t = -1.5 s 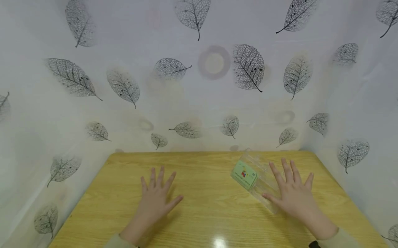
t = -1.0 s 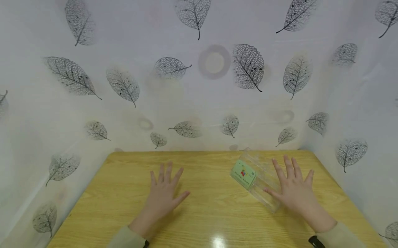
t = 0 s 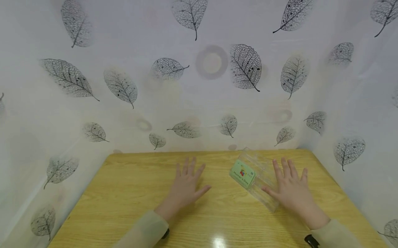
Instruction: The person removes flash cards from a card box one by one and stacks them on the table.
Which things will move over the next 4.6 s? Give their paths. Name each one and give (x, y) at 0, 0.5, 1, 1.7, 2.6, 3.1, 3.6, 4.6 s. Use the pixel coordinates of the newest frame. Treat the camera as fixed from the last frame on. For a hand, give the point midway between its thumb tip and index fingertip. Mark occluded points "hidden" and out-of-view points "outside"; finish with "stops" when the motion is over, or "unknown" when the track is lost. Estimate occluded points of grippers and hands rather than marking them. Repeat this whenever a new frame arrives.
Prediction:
clear plastic card box: (257, 179) (257, 179) (255, 179) (251, 177) (244, 178) (237, 180) (232, 180) (224, 179)
green Mother's Day flash card: (243, 174) (243, 173) (241, 173) (235, 174) (226, 176) (221, 179) (216, 183) (211, 185)
right hand: (267, 174) (266, 175) (264, 173) (258, 172) (249, 172) (241, 173) (235, 174) (226, 174)

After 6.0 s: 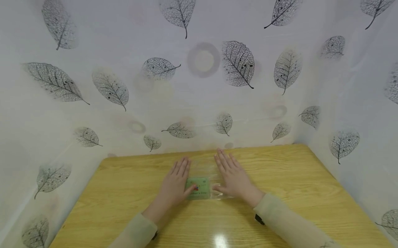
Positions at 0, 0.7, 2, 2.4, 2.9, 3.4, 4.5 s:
left hand: (193, 174) (191, 175) (183, 169) (183, 173) (183, 177) (181, 179) (184, 183)

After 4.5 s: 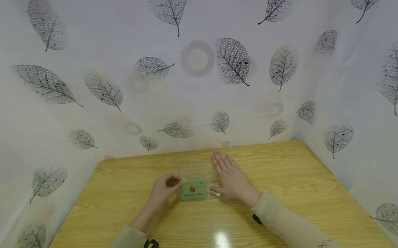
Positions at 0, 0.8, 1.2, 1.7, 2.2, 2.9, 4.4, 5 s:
green Mother's Day flash card: (193, 189) (193, 189) (192, 188) (191, 187) (190, 186) (188, 182) (170, 182) (163, 184)
left hand: (181, 183) (181, 183) (180, 182) (179, 181) (178, 180) (176, 176) (157, 175) (150, 178)

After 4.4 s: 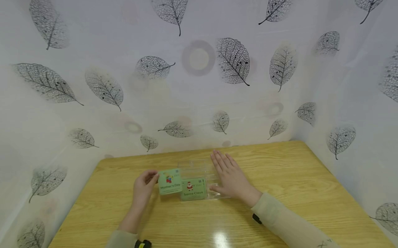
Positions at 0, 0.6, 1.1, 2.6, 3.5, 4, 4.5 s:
green Mother's Day flash card: (170, 181) (164, 184) (161, 188) (163, 189) (168, 194) stops
left hand: (157, 174) (151, 177) (149, 181) (151, 182) (150, 179) (151, 178) (154, 178)

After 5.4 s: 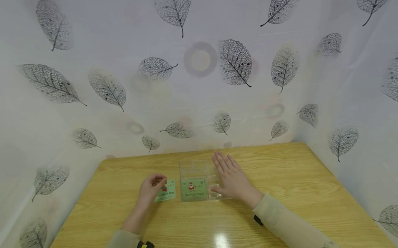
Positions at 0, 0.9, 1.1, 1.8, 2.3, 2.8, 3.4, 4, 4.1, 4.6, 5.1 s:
left hand: (165, 180) (174, 183) (176, 184) (180, 185) (179, 185) (181, 186) (182, 186) (183, 187) (183, 187) (183, 185) (182, 184)

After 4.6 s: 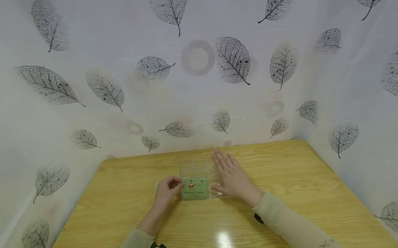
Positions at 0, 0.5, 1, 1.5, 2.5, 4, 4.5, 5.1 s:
green Santa Claus flash card: (194, 187) (193, 186) (193, 184) (191, 183) (186, 182) (174, 182) (169, 182) (164, 183)
left hand: (182, 184) (182, 183) (181, 181) (180, 179) (175, 177) (162, 177) (157, 177) (152, 179)

